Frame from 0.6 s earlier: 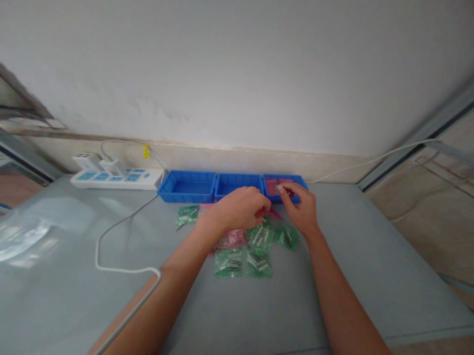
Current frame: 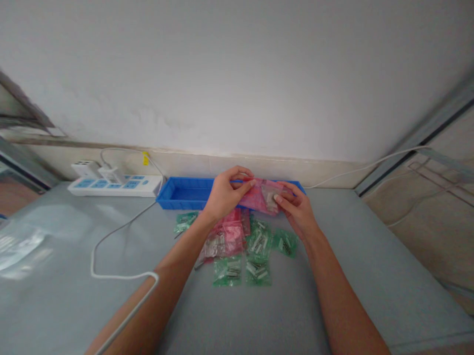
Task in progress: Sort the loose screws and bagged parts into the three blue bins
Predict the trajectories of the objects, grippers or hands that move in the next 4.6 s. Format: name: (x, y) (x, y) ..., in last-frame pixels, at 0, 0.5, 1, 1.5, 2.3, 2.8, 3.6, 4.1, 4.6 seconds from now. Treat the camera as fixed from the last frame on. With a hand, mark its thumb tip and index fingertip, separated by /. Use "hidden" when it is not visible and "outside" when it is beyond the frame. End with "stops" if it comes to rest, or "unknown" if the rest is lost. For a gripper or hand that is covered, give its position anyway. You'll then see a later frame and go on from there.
pink bag of metal parts: (262, 196) (276, 192) (278, 187) (276, 190) (279, 195) hidden hidden hidden hidden
pink bag of metal parts: (224, 240) (224, 240) (224, 240) (224, 240) (220, 242) (265, 198) (282, 190) stops
green bag of metal parts: (258, 242) (258, 242) (258, 242) (258, 242) (258, 242) (258, 242) (258, 242) (258, 243) (266, 203)
left hand: (257, 183)/(253, 179) (261, 201)/(263, 197) (259, 204)/(260, 200) (259, 204)/(262, 199) (226, 213)/(224, 219) (258, 200)/(253, 203) (264, 207)/(268, 202) (240, 216)/(246, 215) (257, 198)/(249, 208)
right hand: (273, 199)/(276, 186) (285, 187)/(279, 186) (270, 194)/(270, 194) (269, 192)/(269, 188) (232, 228)/(238, 229) (267, 196)/(275, 184) (280, 195)/(280, 188) (254, 233)/(261, 226) (264, 198)/(268, 199)

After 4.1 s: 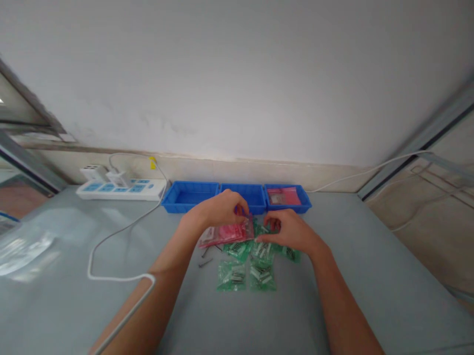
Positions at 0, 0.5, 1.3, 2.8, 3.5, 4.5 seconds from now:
green bag of metal parts: (262, 247) (270, 206) (257, 194) hidden hidden hidden
green bag of metal parts: hidden (264, 231) (264, 231) (263, 198) (235, 199) hidden
green bag of metal parts: (290, 252) (290, 252) (290, 252) (290, 252) (289, 247) (266, 201)
left hand: (244, 219)/(250, 218) (261, 202)/(253, 211) (254, 192)/(251, 191) (260, 199)/(259, 198) (273, 222)/(276, 218) (260, 204)/(260, 202)
right hand: (257, 236)/(265, 229) (268, 201)/(271, 202) (266, 206)/(266, 199) (272, 206)/(276, 199) (292, 248)/(290, 230) (266, 210)/(273, 203)

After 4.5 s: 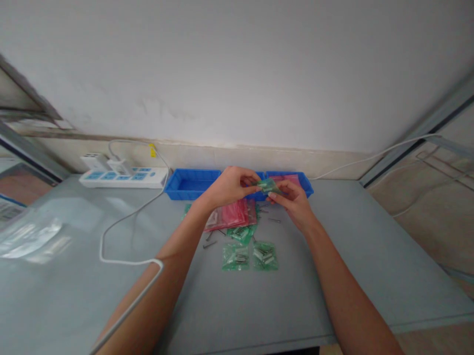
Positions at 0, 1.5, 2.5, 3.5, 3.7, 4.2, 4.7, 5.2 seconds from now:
green bag of metal parts: (268, 186) (244, 187) (244, 187) hidden hidden hidden hidden hidden
green bag of metal parts: (264, 256) (265, 256) (273, 213) (244, 187) stops
green bag of metal parts: (236, 257) (236, 257) (246, 244) (240, 246) (239, 244) (234, 241) (234, 247) (234, 249)
left hand: (262, 189)/(262, 188) (245, 256)/(249, 221) (257, 240)/(263, 222) (235, 221)/(235, 225) (234, 219)/(235, 224) (232, 216)/(230, 224) stops
right hand: (268, 195)/(274, 189) (262, 263)/(268, 246) (266, 224)/(276, 217) (243, 238)/(254, 229) (242, 254)/(250, 236) (252, 238)/(253, 241) (241, 247)/(246, 236) (240, 264)/(230, 241)

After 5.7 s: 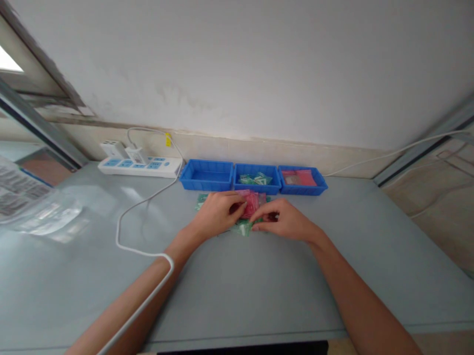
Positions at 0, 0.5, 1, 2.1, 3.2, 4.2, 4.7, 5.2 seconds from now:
green bag of metal parts: (246, 226) (262, 177) (255, 176) stops
loose metal screw: hidden hidden hidden (274, 203) hidden (223, 174) stops
loose metal screw: hidden hidden hidden hidden hidden (278, 203) (267, 197) (236, 179)
left hand: (244, 205)/(244, 212) (252, 206)/(258, 204) (258, 213)/(263, 210) (266, 219)/(270, 211) (227, 180)/(224, 178) (263, 206)/(264, 201) (264, 207)/(267, 197) (234, 182)/(236, 181)
right hand: (249, 232)/(249, 228) (265, 178)/(270, 177) (263, 176)/(262, 176) (278, 203)/(270, 204) (271, 192)/(270, 195) (279, 205)/(278, 205) (266, 198)/(269, 197) (266, 198)/(267, 200)

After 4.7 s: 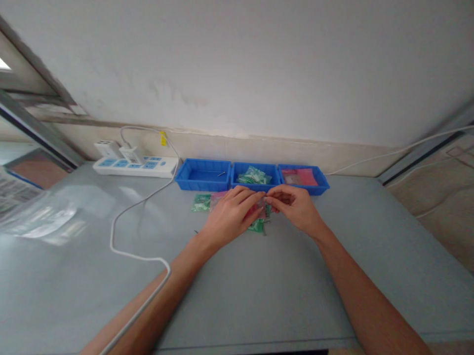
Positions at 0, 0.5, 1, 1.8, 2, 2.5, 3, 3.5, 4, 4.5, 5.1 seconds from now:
loose metal screw: (265, 198) (233, 178) hidden hidden hidden hidden hidden hidden hidden hidden hidden
loose metal screw: hidden hidden hidden (278, 195) (269, 194) (251, 191) (216, 174) (213, 178) (213, 178) (213, 178) hidden
loose metal screw: hidden hidden hidden hidden hidden hidden hidden (273, 199) (275, 195) (256, 194) (233, 181)
left hand: (262, 209)/(265, 198) (231, 182)/(233, 181) (231, 186)/(236, 185) (258, 207)/(264, 200) (258, 205)/(263, 195) (247, 195)/(247, 195) (216, 181)/(216, 178) (253, 204)/(255, 201) (252, 201)/(254, 198) (252, 203)/(257, 197) (228, 185)/(229, 185)
right hand: (264, 199)/(267, 198) (264, 199)/(265, 201) (273, 195)/(271, 198) (282, 197)/(276, 192) (273, 192)/(278, 185) (263, 194)/(266, 186) (260, 199)/(260, 196) (275, 201)/(269, 198) (277, 196)/(273, 197) (259, 195)/(266, 192) (257, 196)/(260, 191)

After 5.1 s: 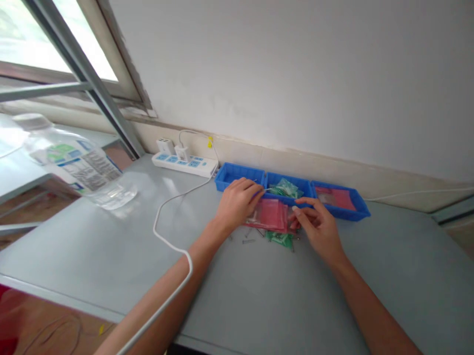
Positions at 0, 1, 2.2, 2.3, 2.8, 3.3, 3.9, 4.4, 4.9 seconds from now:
loose metal screw: (230, 238) (230, 238) (262, 213) (262, 213) (248, 180) hidden hidden hidden hidden
loose metal screw: (249, 241) (249, 241) (249, 241) (249, 241) (249, 241) (249, 241) (248, 239) (269, 207) (271, 204)
left hand: (264, 192)/(263, 192) (237, 202)/(235, 207) (261, 217)/(265, 211) (260, 218)/(263, 215) (248, 183)/(245, 185) (249, 196)/(251, 196) (245, 203)/(246, 208) (251, 204)/(251, 210) (261, 214)/(270, 206)
right hand: (294, 208)/(295, 203) (227, 243)/(233, 239) (268, 210)/(264, 210) (268, 210)/(264, 209) (282, 206)/(276, 203) (277, 211)/(271, 209) (248, 238)/(248, 242) (271, 210)/(271, 208) (278, 208)/(276, 203)

